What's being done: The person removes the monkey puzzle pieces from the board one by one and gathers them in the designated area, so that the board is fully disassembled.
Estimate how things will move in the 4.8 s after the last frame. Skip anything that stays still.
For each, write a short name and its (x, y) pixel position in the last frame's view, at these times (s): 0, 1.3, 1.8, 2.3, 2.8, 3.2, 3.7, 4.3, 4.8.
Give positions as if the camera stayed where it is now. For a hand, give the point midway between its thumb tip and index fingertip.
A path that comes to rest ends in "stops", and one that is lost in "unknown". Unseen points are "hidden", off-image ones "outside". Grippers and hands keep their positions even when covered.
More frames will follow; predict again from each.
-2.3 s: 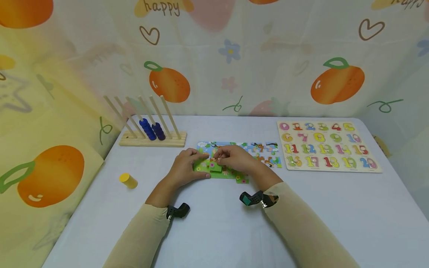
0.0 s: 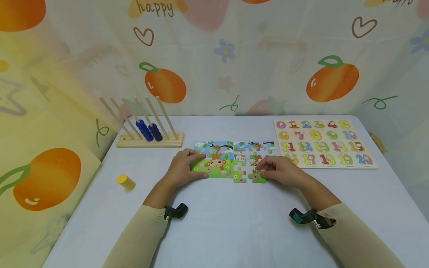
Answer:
green corner jigsaw piece: (227, 172) (227, 172) (227, 172) (227, 172) (227, 173) (227, 173) (227, 172) (228, 168) (244, 168)
left hand: (203, 165) (206, 163) (217, 164) stops
right hand: (255, 172) (254, 167) (237, 159) (223, 161) (218, 166) (219, 167) (219, 165) (224, 160) (238, 161)

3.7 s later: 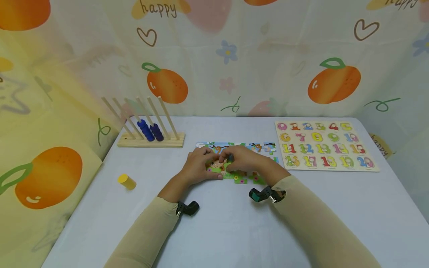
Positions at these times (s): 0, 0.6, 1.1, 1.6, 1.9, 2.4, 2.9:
green corner jigsaw piece: (228, 173) (229, 169) (245, 169) (257, 171) (265, 173) (278, 176) (279, 179)
right hand: (220, 166) (224, 161) (239, 162) (250, 164) (258, 165) (270, 170) (270, 172)

